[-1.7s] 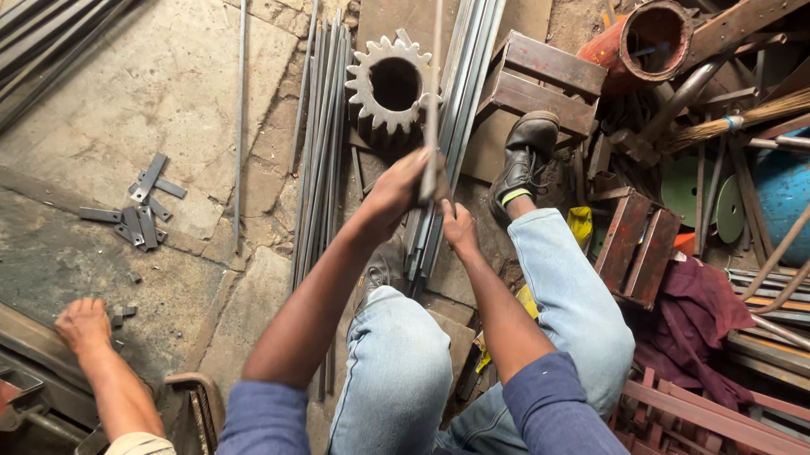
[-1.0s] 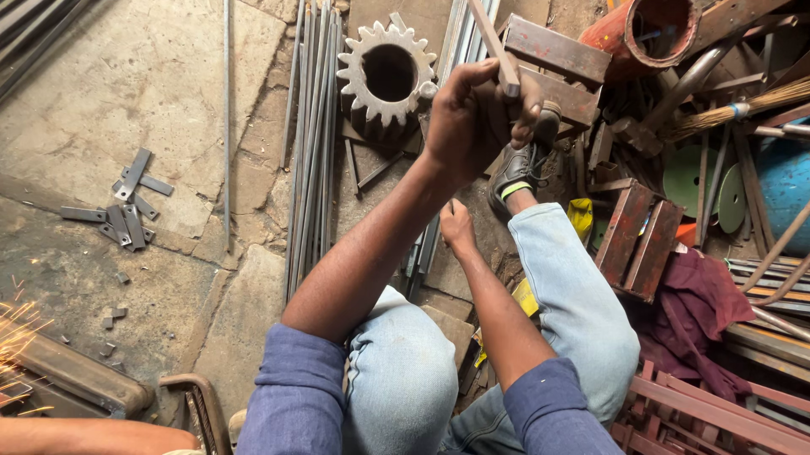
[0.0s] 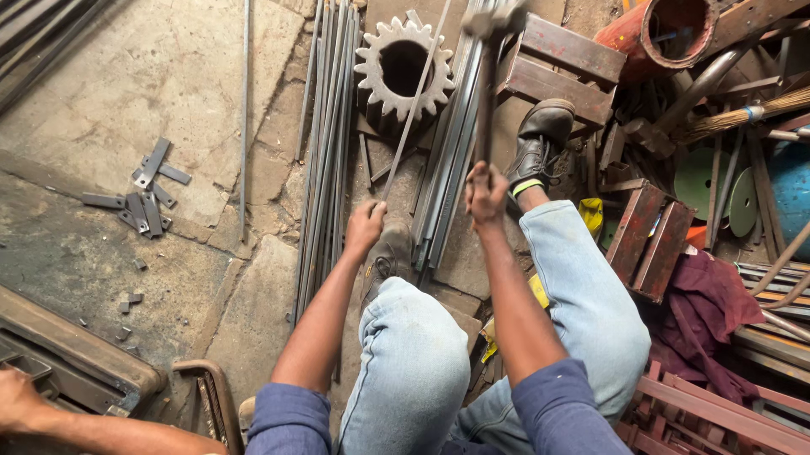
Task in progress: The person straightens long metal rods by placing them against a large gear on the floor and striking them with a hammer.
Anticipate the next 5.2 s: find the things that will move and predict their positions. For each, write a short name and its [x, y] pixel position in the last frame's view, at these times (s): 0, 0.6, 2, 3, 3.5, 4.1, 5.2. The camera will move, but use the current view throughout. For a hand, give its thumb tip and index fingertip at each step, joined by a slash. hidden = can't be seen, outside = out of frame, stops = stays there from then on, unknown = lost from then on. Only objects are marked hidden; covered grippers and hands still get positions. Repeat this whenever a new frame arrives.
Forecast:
hammer: [487, 95] [463, 125] [479, 194] [452, 247] [452, 247] [452, 247] [474, 239]
long thin metal rod: [419, 91] [413, 90] [266, 130] stops
left hand: [384, 202]/[383, 208] [366, 228]/[366, 231] [333, 228]/[304, 208] [326, 192]/[298, 185] [300, 200]/[273, 202] [302, 191]/[279, 183] [331, 293]/[327, 284]
right hand: [483, 167]/[471, 183] [465, 171]/[468, 186] [467, 226]/[471, 232] outside/[770, 260] outside outside [459, 248]/[461, 248]

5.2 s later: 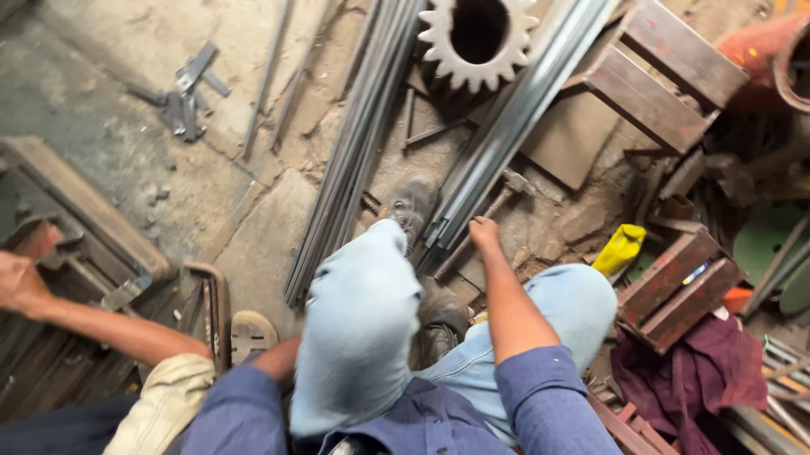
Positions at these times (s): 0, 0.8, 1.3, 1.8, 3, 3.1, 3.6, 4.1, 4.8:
hammer: [487, 215] [507, 192] [499, 184] [506, 184] [510, 181] [511, 179] [511, 191] [537, 153] [550, 38]
long thin metal rod: hidden hidden [354, 80] [400, 55] outside outside outside outside outside
left hand: [325, 225]/[324, 215] [338, 191]/[313, 170] [327, 189]/[319, 184] [383, 139]/[380, 105] [552, 53]/[577, 85] [537, 54]/[563, 81] [398, 146]/[406, 152] [458, 80]/[460, 83] [426, 111]/[428, 123]
right hand: [468, 220]/[471, 220] [516, 197]/[535, 194] [521, 168]/[533, 171] [527, 169]/[539, 175] [527, 175]/[534, 183] [525, 180]/[533, 186] [500, 204]/[493, 204] [521, 190]/[510, 193] [531, 112]/[522, 105]

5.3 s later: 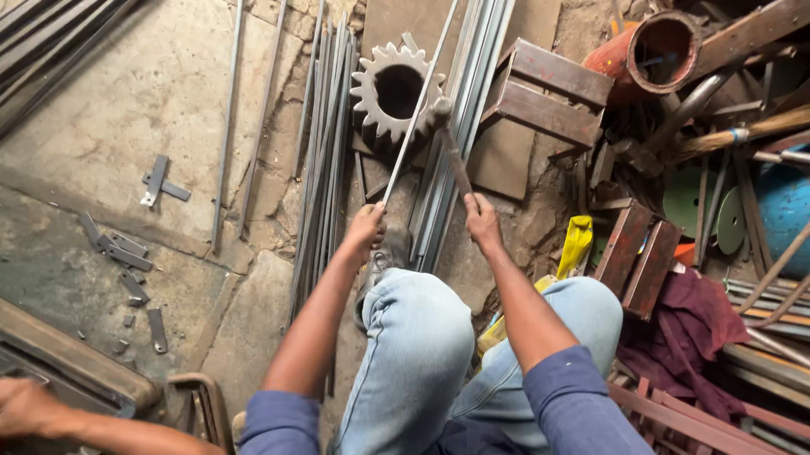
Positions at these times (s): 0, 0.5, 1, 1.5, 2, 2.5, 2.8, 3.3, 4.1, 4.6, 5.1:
hammer: [454, 158] [465, 200] [459, 189] [453, 160] [498, 116] [477, 118] [461, 112] [438, 165] [448, 186] [449, 194] [448, 169]
long thin metal rod: [425, 86] [494, 54] [512, 43] [427, 88] [376, 176] [343, 217] [336, 229] [400, 86] [533, 11] outside [435, 41]
left hand: [380, 200]/[384, 211] [496, 104]/[515, 124] [503, 65]/[537, 87] [372, 181]/[372, 187] [330, 249]/[327, 250] [311, 270]/[308, 269] [300, 297]/[294, 295] [359, 218]/[344, 187] [532, 58]/[560, 68] [535, 52]/[572, 58] [412, 129]/[419, 142]
right hand: [469, 194]/[465, 199] [464, 204]/[464, 202] [462, 202]/[459, 203] [464, 199]/[456, 207] [494, 179]/[481, 180] [481, 169]/[476, 183] [471, 161]/[467, 166] [458, 203]/[462, 213] [455, 201]/[458, 212] [452, 206]/[455, 216] [476, 194]/[468, 227]

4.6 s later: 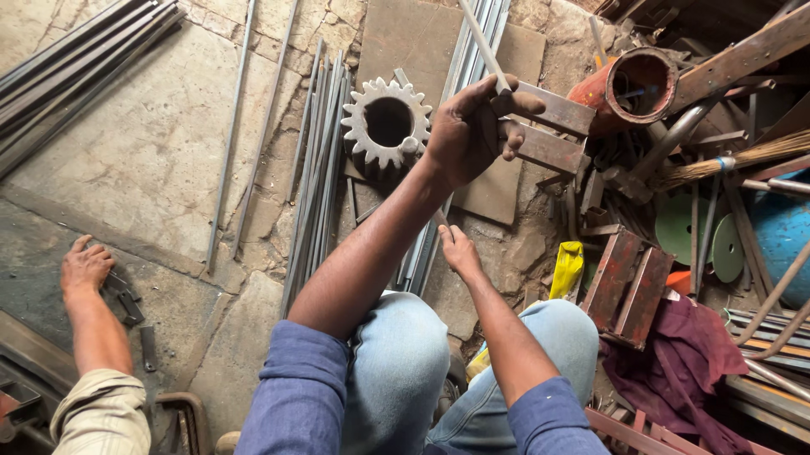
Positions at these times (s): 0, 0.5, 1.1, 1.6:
hammer: [439, 215] [438, 191] [472, 130] [441, 181]
long thin metal rod: [480, 35] [414, 76] [405, 130] [400, 129]
left hand: [483, 78]/[514, 82] [396, 153]/[405, 165] [355, 255]/[361, 263] [352, 251]/[358, 266]
right hand: [442, 226]/[447, 237] [464, 215]/[458, 246] [471, 192]/[463, 207] [454, 217]/[461, 237]

